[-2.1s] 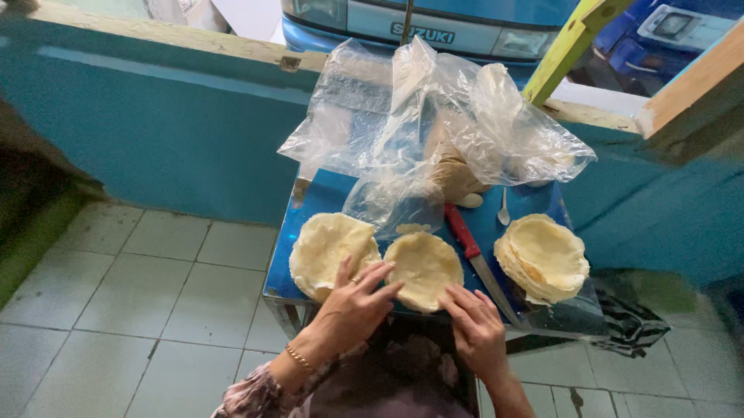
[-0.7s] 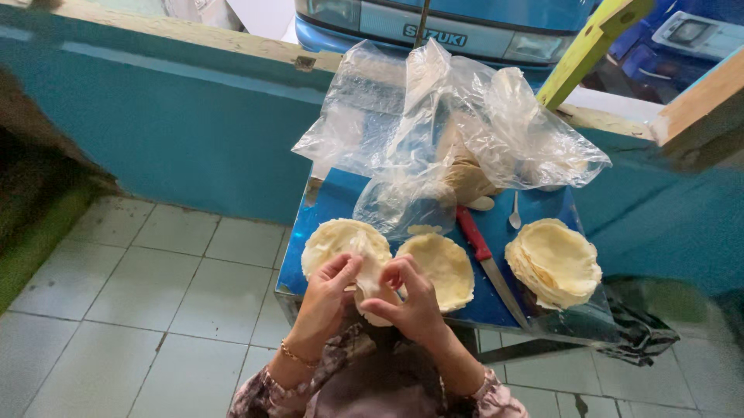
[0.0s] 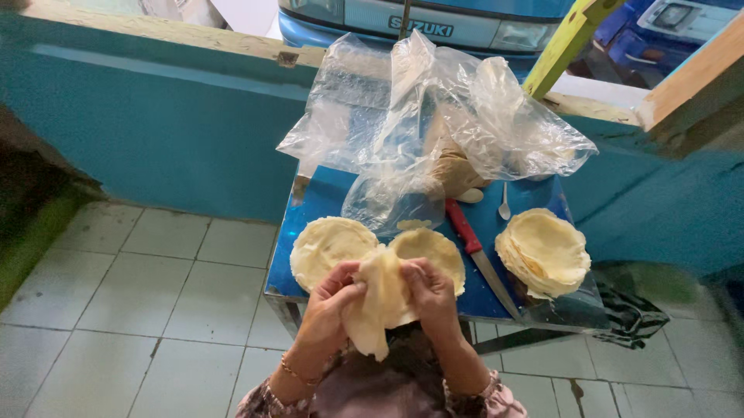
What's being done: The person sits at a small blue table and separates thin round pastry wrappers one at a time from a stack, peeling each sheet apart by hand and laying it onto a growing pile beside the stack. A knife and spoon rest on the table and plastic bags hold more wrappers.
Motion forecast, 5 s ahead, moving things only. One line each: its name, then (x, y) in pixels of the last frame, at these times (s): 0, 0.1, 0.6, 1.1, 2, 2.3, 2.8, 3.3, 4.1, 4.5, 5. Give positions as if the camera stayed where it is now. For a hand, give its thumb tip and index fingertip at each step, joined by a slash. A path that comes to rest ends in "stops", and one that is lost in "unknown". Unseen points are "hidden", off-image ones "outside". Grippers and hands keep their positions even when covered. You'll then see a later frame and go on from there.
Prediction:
thin round pastry wrapper: (387, 290) (403, 276) (421, 259) (420, 268) (422, 258) (422, 258) (422, 258) (422, 258) hidden hidden hidden
thin round pastry wrapper: hidden (360, 302) (290, 294) (298, 296) (387, 300) (387, 287) (402, 294) (397, 309) (420, 265) stops
thin round pastry wrapper: hidden hidden hidden hidden hidden hidden hidden hidden (274, 281) (285, 285) (305, 297)
left hand: (360, 285)/(364, 263) (340, 280)/(346, 260) (273, 272)/(277, 252) (285, 274)/(288, 254) (370, 284)/(372, 255) (391, 297)/(374, 247) (362, 281)/(368, 254) (379, 288)/(384, 292) (273, 259)/(282, 256) (283, 264)/(291, 258) (303, 274)/(308, 263)
right hand: (405, 268)/(396, 267) (425, 258)/(417, 260) (439, 226)/(430, 225) (435, 240)/(437, 235) (412, 266)/(413, 257) (394, 312)/(405, 291) (442, 273)/(441, 269) (408, 281)/(407, 266) (440, 223)/(439, 215) (441, 238)/(439, 229) (436, 251)/(436, 230)

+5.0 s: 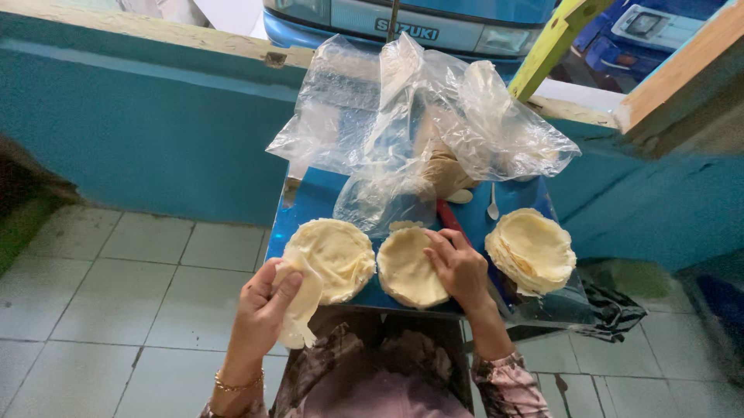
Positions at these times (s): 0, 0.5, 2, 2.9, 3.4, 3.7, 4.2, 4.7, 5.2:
thin round pastry wrapper: (298, 300) (401, 311) (398, 294) (393, 302) (399, 308) (408, 295) (424, 270) (406, 263) (413, 266)
thin round pastry wrapper: hidden hidden hidden hidden hidden (363, 303) (327, 276) (282, 292) (289, 285)
left hand: (295, 277)/(300, 265) (367, 274)/(366, 254) (404, 303)/(390, 285) (384, 274)/(384, 273) (387, 278)/(391, 286) (352, 274)/(356, 282) (293, 260)/(296, 275) (282, 262)/(281, 278) (297, 266)/(293, 282)
right hand: (427, 251)/(427, 231) (402, 292)/(394, 275) (414, 283)/(412, 279) (415, 279)/(409, 272) (408, 271)/(414, 268) (428, 261)/(433, 259) (471, 236)/(475, 234) (432, 223)/(433, 222) (431, 239)/(435, 235)

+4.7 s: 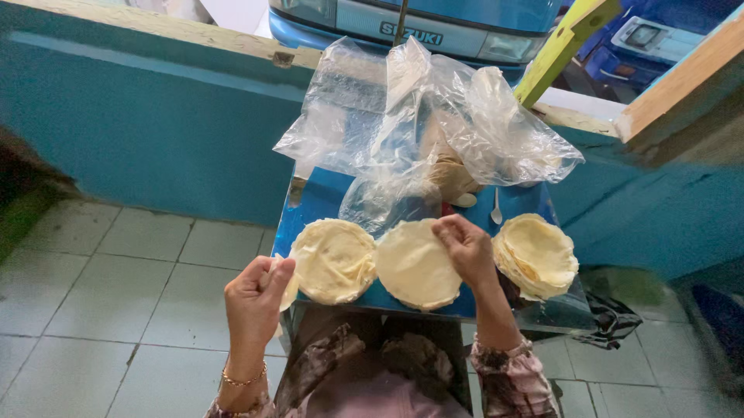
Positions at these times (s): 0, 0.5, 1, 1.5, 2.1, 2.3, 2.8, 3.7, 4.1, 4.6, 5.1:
thin round pastry wrapper: (417, 264) (422, 268) (435, 257) (435, 257) (435, 257) (435, 257) hidden hidden hidden hidden hidden
thin round pastry wrapper: (286, 290) (303, 282) (377, 300) (427, 285) (436, 312) (442, 294) (436, 268) (439, 268) (430, 264) stops
left hand: (287, 261)/(286, 277) (301, 265)/(297, 281) (359, 280)/(349, 294) (394, 253)/(393, 250) (407, 291)/(405, 293) (411, 282)/(405, 275) (396, 252)/(398, 233) (405, 275)/(408, 254) (395, 272)/(393, 261) (382, 286)/(380, 253) (347, 282)/(339, 279)
right hand: (436, 226)/(436, 225) (434, 242)/(437, 238) (409, 291)/(419, 257) (394, 334)/(421, 279) (460, 278)/(441, 278) (461, 272)/(451, 274) (435, 239)/(439, 233) (428, 300)/(431, 294) (430, 302)/(433, 288) (429, 279)/(435, 250) (356, 283)/(352, 273)

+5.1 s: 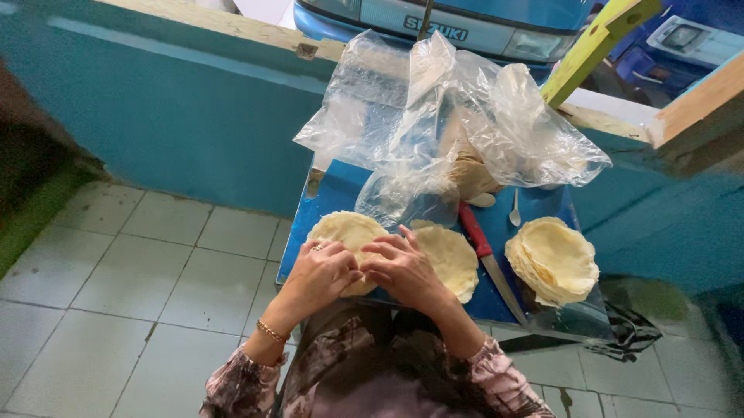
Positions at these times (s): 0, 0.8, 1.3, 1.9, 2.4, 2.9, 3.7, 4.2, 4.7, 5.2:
thin round pastry wrapper: (348, 247) (348, 241) (346, 243) (343, 242) (343, 236) (347, 192) (429, 287) (436, 265) stops
left hand: (358, 275)/(351, 272) (351, 264)/(353, 256) (343, 291)/(348, 278) (345, 282)/(343, 267) (346, 294)/(349, 287) (352, 298)/(350, 288) (396, 300)/(406, 289) (405, 275)/(415, 271) (416, 305)/(425, 286) (430, 312)/(427, 309)
right hand: (367, 277)/(364, 267) (366, 250)/(366, 247) (362, 240)/(362, 233) (352, 251)/(355, 244) (347, 216)/(351, 212) (359, 163)/(364, 161) (451, 251)/(448, 251) (462, 284)/(461, 277) (469, 301)/(456, 295) (465, 273)/(460, 259)

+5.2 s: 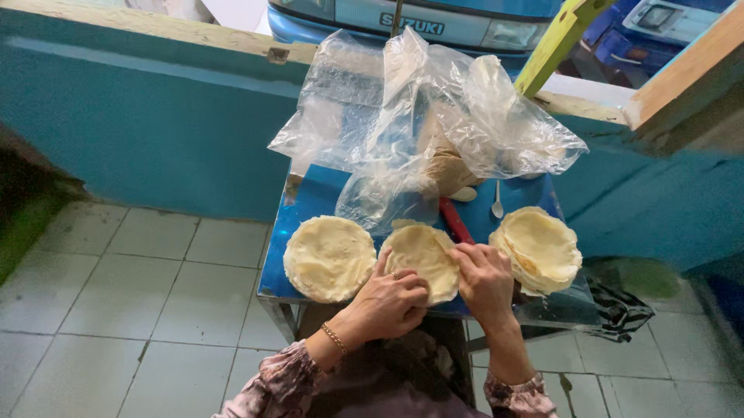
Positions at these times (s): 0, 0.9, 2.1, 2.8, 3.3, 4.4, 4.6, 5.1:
thin round pastry wrapper: (329, 258) (329, 258) (347, 239) (360, 223) (378, 204) (423, 264) (419, 269) (419, 269)
left hand: (420, 310)/(417, 308) (339, 291)/(335, 273) (337, 228)/(335, 218) (358, 196)/(366, 192) (374, 180)/(376, 176) (399, 297)/(408, 279) (398, 316)/(409, 275) (331, 293)/(331, 288)
right hand: (453, 269)/(447, 255) (363, 277)/(364, 273) (361, 217)/(365, 209) (380, 200)/(384, 195) (395, 186)/(396, 186) (462, 296)/(444, 275) (458, 288)/(446, 268) (355, 288)/(354, 279)

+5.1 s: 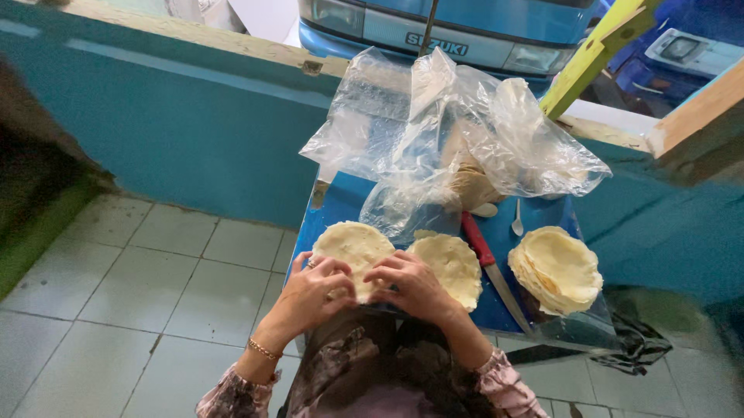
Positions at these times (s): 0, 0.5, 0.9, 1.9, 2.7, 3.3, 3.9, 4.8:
thin round pastry wrapper: (352, 258) (352, 258) (352, 258) (367, 242) (449, 252) (439, 273) (445, 273) (445, 273)
thin round pastry wrapper: hidden hidden hidden (350, 263) (350, 263) (350, 263) (350, 263) (344, 244)
left hand: (348, 297)/(347, 292) (328, 292)/(331, 266) (331, 290)/(329, 271) (361, 229)/(360, 222) (423, 263)/(431, 263) (409, 296)/(422, 285) (350, 291)/(346, 283) (339, 248)/(334, 239)
right hand: (372, 294)/(372, 285) (361, 293)/(364, 287) (353, 290)/(358, 288) (379, 232)/(380, 230) (470, 276)/(463, 263) (452, 317)/(445, 293) (384, 295)/(385, 283) (349, 244)/(342, 231)

